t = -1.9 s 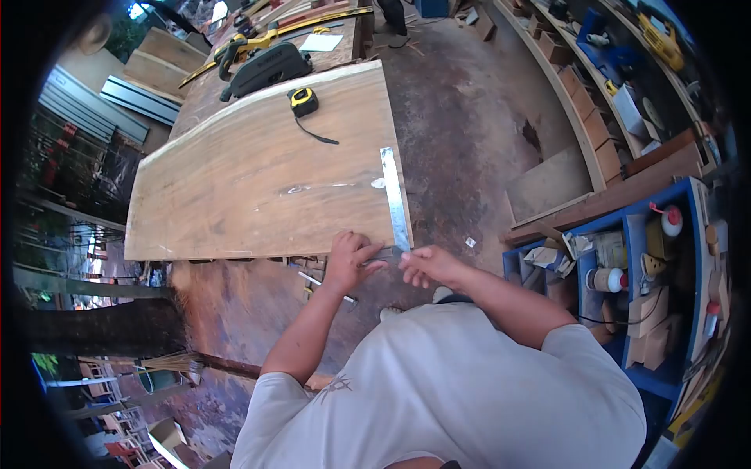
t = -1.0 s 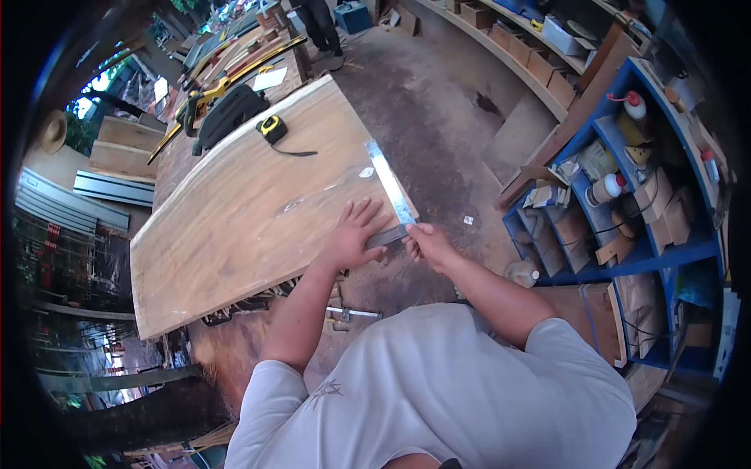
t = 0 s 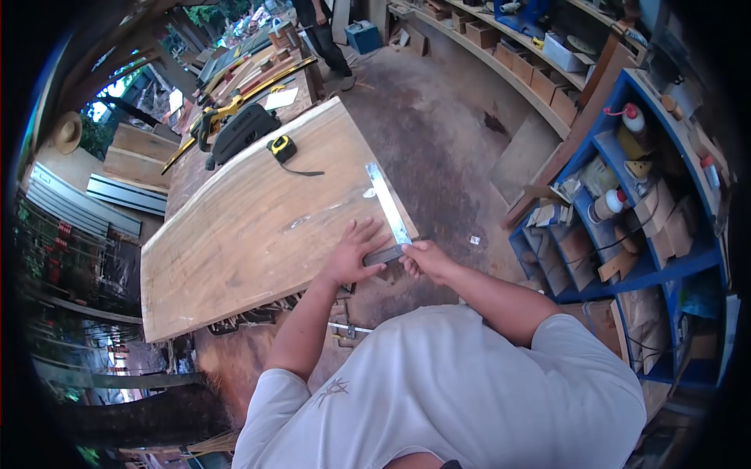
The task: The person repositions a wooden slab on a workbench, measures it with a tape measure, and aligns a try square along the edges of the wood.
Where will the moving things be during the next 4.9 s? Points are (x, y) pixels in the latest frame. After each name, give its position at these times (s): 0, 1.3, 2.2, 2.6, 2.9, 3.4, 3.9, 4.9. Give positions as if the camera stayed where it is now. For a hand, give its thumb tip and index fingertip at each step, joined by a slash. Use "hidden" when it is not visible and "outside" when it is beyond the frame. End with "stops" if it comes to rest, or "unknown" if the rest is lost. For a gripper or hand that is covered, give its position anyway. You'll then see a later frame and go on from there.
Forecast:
right hand: (404, 245)/(402, 260) (407, 242)/(404, 255) (405, 246)/(402, 259) (407, 245)/(402, 259) (404, 247)/(400, 260) (393, 251)/(391, 265) (418, 265)/(419, 271) (397, 253)/(392, 267)

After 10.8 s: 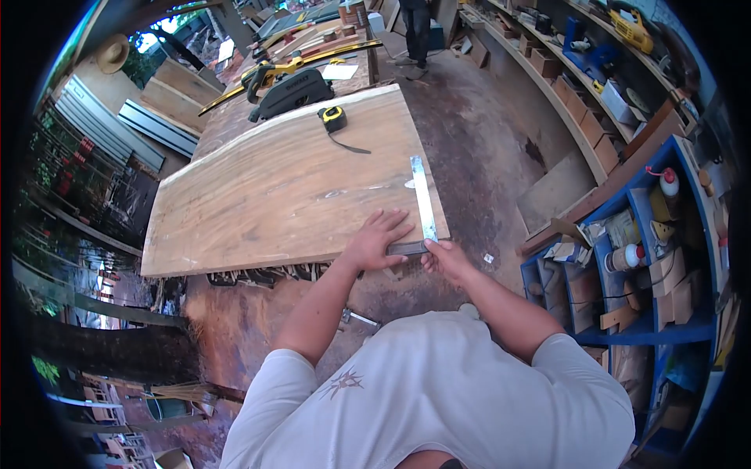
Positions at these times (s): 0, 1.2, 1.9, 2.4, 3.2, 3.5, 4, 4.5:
steel try square with dark handle: (425, 209) (426, 209) (427, 210) (428, 212) (432, 235) stops
right hand: (427, 241)/(422, 251) (427, 240)/(422, 252) (425, 241)/(423, 254) (430, 271)/(429, 271) (404, 388)/(403, 391) (425, 411)/(422, 414) (426, 422)/(424, 424) (407, 402)/(408, 402)

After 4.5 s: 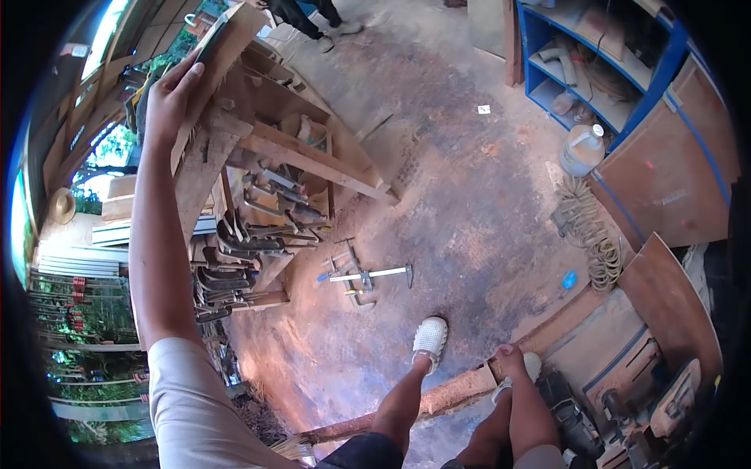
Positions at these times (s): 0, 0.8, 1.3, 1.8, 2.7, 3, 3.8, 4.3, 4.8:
steel try square with dark handle: (218, 29) (213, 33) (194, 29) (102, 119) (130, 211) (122, 205) (171, 70) outside outside
left hand: (198, 66)/(201, 51) (197, 68)/(197, 59) (194, 72)/(191, 66) (105, 174)/(112, 158) (134, 243)/(131, 239) (122, 235)/(124, 234) (158, 93)/(152, 93) (209, 21)/(205, 18) outside
right hand: (495, 350)/(497, 350) (512, 357)/(514, 358) (446, 403)/(454, 399) (327, 357)/(354, 351) (280, 255)/(297, 249) (274, 230)/(293, 226) (382, 77)/(400, 78) outside/(326, 13) outside

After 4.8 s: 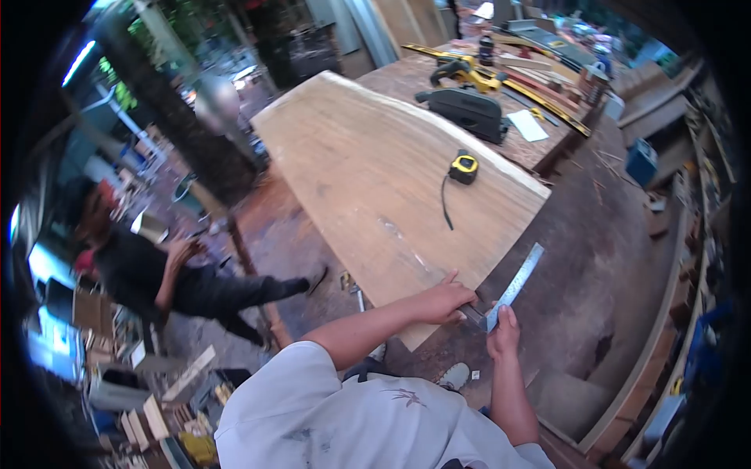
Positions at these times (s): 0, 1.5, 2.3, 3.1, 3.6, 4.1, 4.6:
steel try square with dark handle: (510, 293) (446, 340) (414, 318) (408, 335) (399, 339) (404, 336) (409, 332)
left hand: (460, 318)/(471, 305) (397, 365)/(407, 349) (371, 322)/(401, 323) (373, 332)/(406, 327) (374, 333)/(404, 327) (377, 331)/(408, 322) (374, 327)/(405, 325)
right hand: (504, 306)/(495, 303) (422, 361)/(420, 355) (390, 334)/(379, 332) (390, 338)/(385, 332) (342, 329)/(343, 329) (311, 344)/(311, 346) (368, 352)/(369, 347)

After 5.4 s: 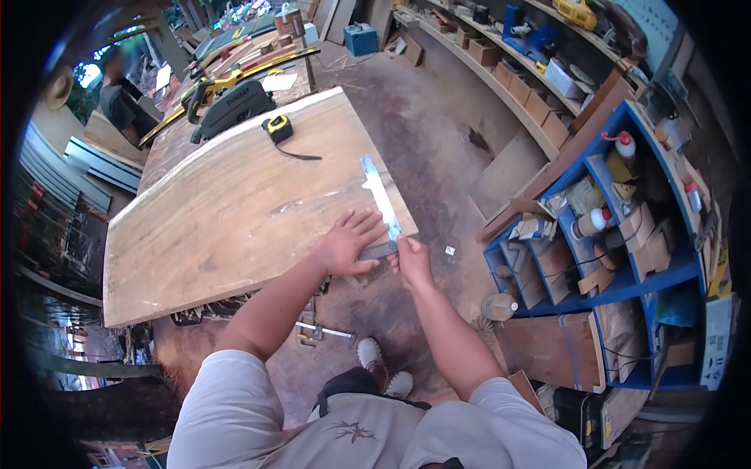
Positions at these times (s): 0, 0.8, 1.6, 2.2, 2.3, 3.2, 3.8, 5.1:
steel try square with dark handle: (383, 206) (383, 205) (382, 209) (217, 327) (169, 334) (105, 327) (101, 311) (100, 314)
left hand: (373, 263)/(386, 225) (371, 262)/(380, 223) (372, 268)/(379, 237) (217, 332)/(211, 315) (192, 353)/(186, 336) (113, 343)/(115, 341) (109, 328)/(111, 328) (108, 329)/(111, 328)
right hand: (400, 235)/(391, 246) (394, 244)/(390, 257) (398, 239)/(392, 254) (230, 338)/(216, 322) (206, 359)/(186, 347) (116, 346)/(111, 339) (109, 333)/(104, 325) (110, 335)/(106, 327)

